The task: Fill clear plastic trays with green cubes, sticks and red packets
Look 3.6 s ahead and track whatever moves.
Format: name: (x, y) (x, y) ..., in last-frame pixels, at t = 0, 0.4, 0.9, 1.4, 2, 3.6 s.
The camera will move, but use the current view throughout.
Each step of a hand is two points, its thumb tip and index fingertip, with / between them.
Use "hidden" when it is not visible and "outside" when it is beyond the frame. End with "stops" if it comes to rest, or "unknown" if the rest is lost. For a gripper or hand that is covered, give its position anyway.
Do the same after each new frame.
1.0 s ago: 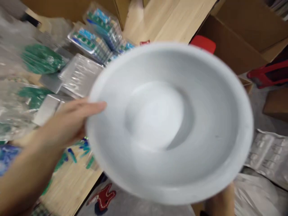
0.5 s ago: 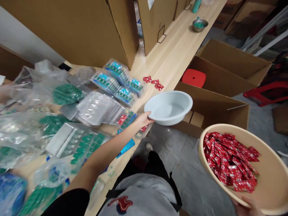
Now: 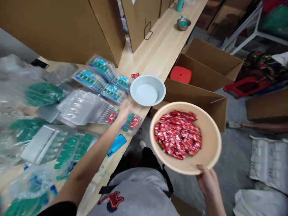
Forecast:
beige basin of red packets: (185, 138) (130, 139) (103, 159) (95, 164) (90, 174) (164, 133)
left hand: (131, 102)/(131, 101) (114, 136)/(110, 124) (100, 150)/(94, 137) (82, 168)/(85, 158) (76, 156)/(81, 150) (92, 135)/(97, 133)
right hand: (196, 165)/(197, 162) (154, 154)/(154, 148) (131, 164)/(131, 158) (122, 169)/(125, 165) (118, 176)/(121, 169) (171, 156)/(174, 148)

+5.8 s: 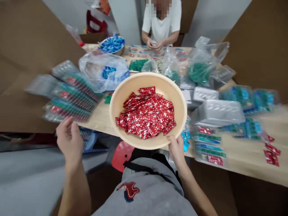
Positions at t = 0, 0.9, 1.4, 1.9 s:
beige basin of red packets: (148, 110) (130, 129) (131, 132) (113, 129)
left hand: (77, 126)/(74, 117) (152, 138)/(150, 122) (102, 126)/(104, 126) (90, 170)/(91, 170)
right hand: (171, 138)/(169, 135) (156, 148)/(154, 142) (151, 140)/(150, 138) (139, 134)/(138, 131)

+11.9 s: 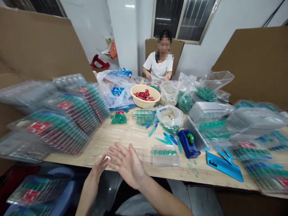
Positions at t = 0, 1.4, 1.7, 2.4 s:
right hand: (129, 142)/(115, 144) (166, 97)/(161, 97) (155, 110)/(147, 110) (160, 134)/(148, 131)

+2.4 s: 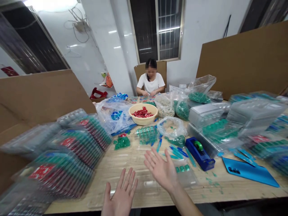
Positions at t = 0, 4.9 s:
left hand: (107, 180)/(125, 170) (151, 215)/(144, 193)
right hand: (163, 149)/(151, 149) (151, 144)/(131, 140)

